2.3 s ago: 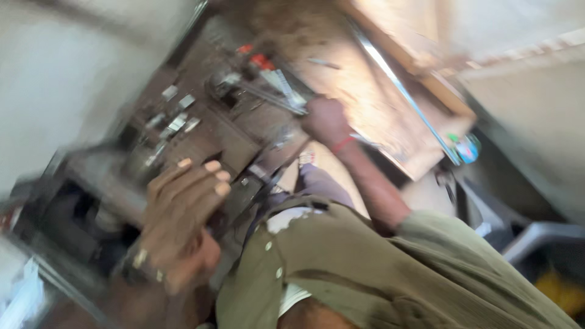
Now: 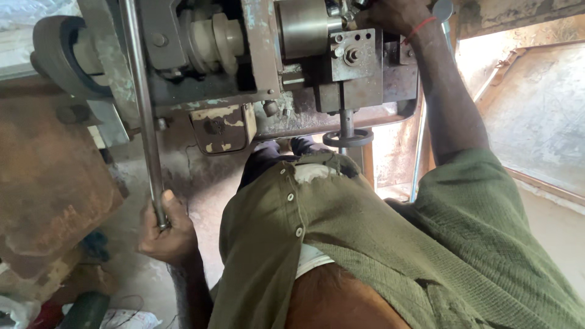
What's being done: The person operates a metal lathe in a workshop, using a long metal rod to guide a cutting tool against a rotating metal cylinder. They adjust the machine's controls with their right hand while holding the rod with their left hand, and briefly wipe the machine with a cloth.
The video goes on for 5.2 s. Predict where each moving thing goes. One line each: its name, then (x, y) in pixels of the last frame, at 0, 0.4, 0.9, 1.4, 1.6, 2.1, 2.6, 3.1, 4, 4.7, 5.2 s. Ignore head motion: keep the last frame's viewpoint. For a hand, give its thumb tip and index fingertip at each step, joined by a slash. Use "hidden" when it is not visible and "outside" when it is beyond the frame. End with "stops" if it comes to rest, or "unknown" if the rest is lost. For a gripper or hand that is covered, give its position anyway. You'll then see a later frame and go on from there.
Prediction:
long steel lever: (144, 114) (144, 121) (142, 123) (144, 126) (147, 129) (139, 133) (95, 122) (82, 108) (76, 106) (73, 112) (74, 111)
black handwheel: (347, 138) (347, 138) (347, 138) (347, 138) (347, 138) (347, 138) (341, 147) (343, 155) stops
left hand: (169, 192)/(165, 193) (165, 191)/(159, 193) (162, 189)/(162, 198) (163, 189)/(162, 196) (164, 189)/(162, 194) (80, 257)/(103, 210) (26, 258)/(40, 223) outside/(23, 237) outside/(20, 239) outside/(7, 237) outside/(23, 240)
right hand: (352, 24)/(360, 10) (352, 14)/(353, 19) (358, 8)/(360, 24) (356, 14)/(356, 22) (356, 16)/(355, 21) (386, 63)/(388, 61) (348, 164)/(348, 155) (316, 155)/(319, 160) (325, 164)/(325, 160) (379, 141)/(358, 167) (383, 140)/(362, 163)

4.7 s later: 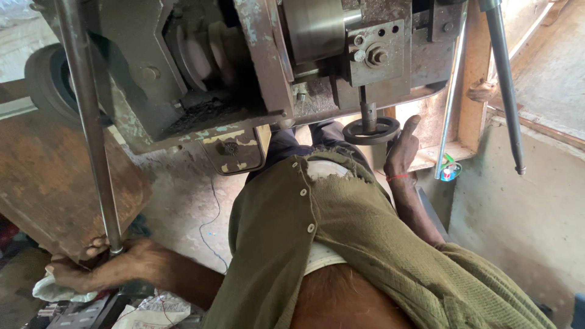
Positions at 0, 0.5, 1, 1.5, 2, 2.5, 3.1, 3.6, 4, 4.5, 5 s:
long steel lever: (90, 122) (91, 123) (93, 123) (93, 125) (118, 128) (98, 128) (90, 125) (91, 125) (95, 124) (94, 125) (115, 120)
left hand: (55, 275)/(62, 252) (60, 275)/(76, 256) (69, 276)/(57, 258) (76, 268)/(65, 254) (129, 236)/(95, 256) (54, 276)/(64, 253) (57, 276)/(55, 246) (51, 273)/(57, 244) (56, 269)/(62, 242) (59, 273)/(56, 244) (129, 240)/(97, 261)
right hand: (418, 120)/(393, 147) (423, 116)/(396, 141) (355, 142)/(350, 137) (356, 144)/(352, 133) (357, 138)/(355, 134) (371, 151)/(363, 151) (411, 123)/(381, 130) (422, 119)/(396, 142) (417, 120)/(382, 131) (377, 146)/(369, 149) (361, 136)/(360, 137)

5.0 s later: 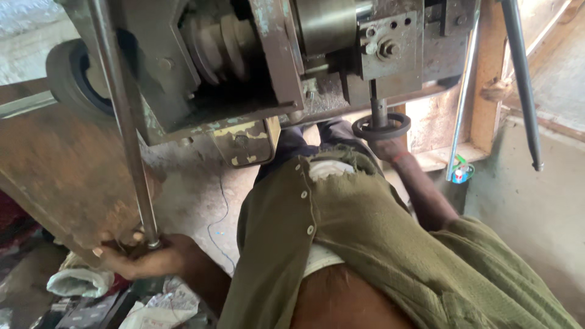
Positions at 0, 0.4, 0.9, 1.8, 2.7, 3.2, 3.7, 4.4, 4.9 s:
long steel lever: (124, 117) (115, 115) (105, 121) (101, 122) (120, 121) (108, 118) (108, 122) stops
left hand: (138, 235)/(107, 254) (100, 257)/(86, 251) (72, 266)/(77, 243) (71, 269)/(73, 242) (131, 238)/(97, 259) (71, 267)/(83, 248) (71, 274)/(73, 246) (74, 272)/(78, 245) (75, 266)/(78, 243)
right hand: (368, 134)/(367, 134) (352, 136)/(353, 132) (367, 142)/(366, 135) (423, 113)/(392, 130) (378, 134)/(373, 130) (382, 145)/(379, 139) (410, 124)/(388, 127) (430, 112)/(388, 123) (376, 130)/(371, 128)

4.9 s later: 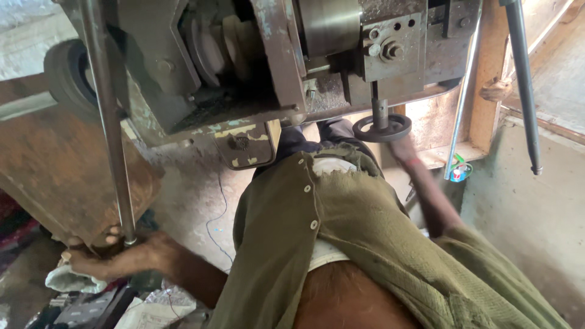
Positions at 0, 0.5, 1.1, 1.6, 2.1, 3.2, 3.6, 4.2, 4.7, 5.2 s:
long steel lever: (111, 117) (131, 117) (113, 115) (108, 115) (110, 117) (114, 118) (120, 117) (111, 115) stops
left hand: (75, 260)/(79, 237) (140, 234)/(109, 256) (76, 266)/(74, 238) (77, 265)/(76, 238) (75, 264)/(78, 234) (106, 253)/(88, 251) (89, 263)/(82, 243) (73, 262)/(71, 235) (74, 257)/(76, 233) (76, 260)/(78, 235)
right hand: (378, 129)/(373, 126) (388, 135)/(384, 127) (391, 144)/(384, 140) (418, 120)/(390, 128) (433, 117)/(399, 133) (372, 134)/(360, 133) (361, 137)/(352, 124) (369, 138)/(370, 132) (435, 114)/(402, 133) (430, 115)/(392, 123)

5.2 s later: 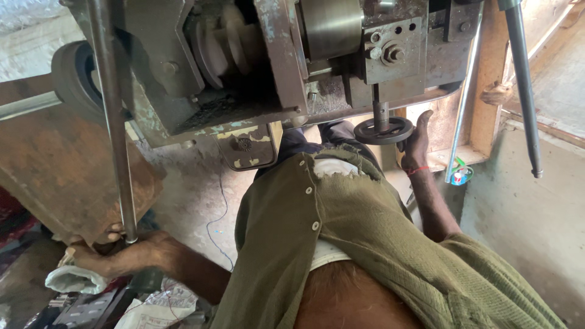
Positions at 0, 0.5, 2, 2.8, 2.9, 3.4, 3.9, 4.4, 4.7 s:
long steel lever: (114, 114) (110, 115) (116, 116) (119, 117) (117, 117) (128, 120) (120, 118) stops
left hand: (78, 257)/(80, 232) (72, 252)/(72, 224) (77, 256)/(77, 230) (79, 251)/(81, 229) (78, 253)/(78, 228) (113, 252)/(95, 245) (80, 256)/(81, 233) (80, 258)/(85, 233) (80, 255)/(77, 229)
right hand: (430, 117)/(393, 125) (393, 142)/(384, 142) (431, 120)/(398, 136) (369, 143)/(364, 140) (360, 139)/(360, 141) (381, 141)/(376, 132) (390, 145)/(386, 136) (429, 123)/(397, 128) (435, 118)/(399, 129)

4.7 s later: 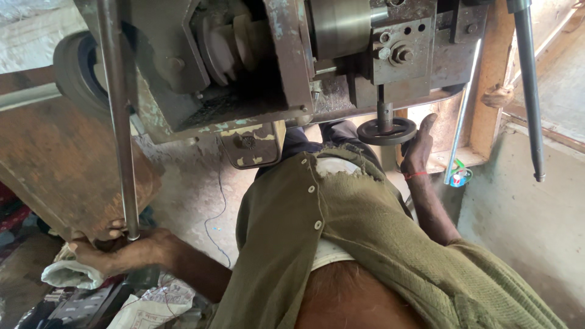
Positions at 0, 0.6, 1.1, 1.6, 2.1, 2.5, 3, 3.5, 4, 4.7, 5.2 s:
left hand: (78, 251)/(75, 225) (81, 254)/(78, 228) (83, 255)/(81, 227) (97, 242)/(83, 238) (79, 257)/(78, 229) (82, 252)/(79, 226) (82, 254)/(78, 231) (79, 252)/(75, 225) (116, 243)/(91, 242) (81, 259)/(80, 230) (79, 258)/(83, 230)
right hand: (437, 117)/(400, 128) (418, 120)/(393, 131) (396, 149)/(387, 145) (368, 139)/(364, 136) (374, 142)/(371, 144) (434, 118)/(399, 127) (430, 113)/(393, 122) (397, 140)/(388, 138) (375, 137)/(370, 133) (400, 131)/(386, 135) (436, 118)/(400, 133)

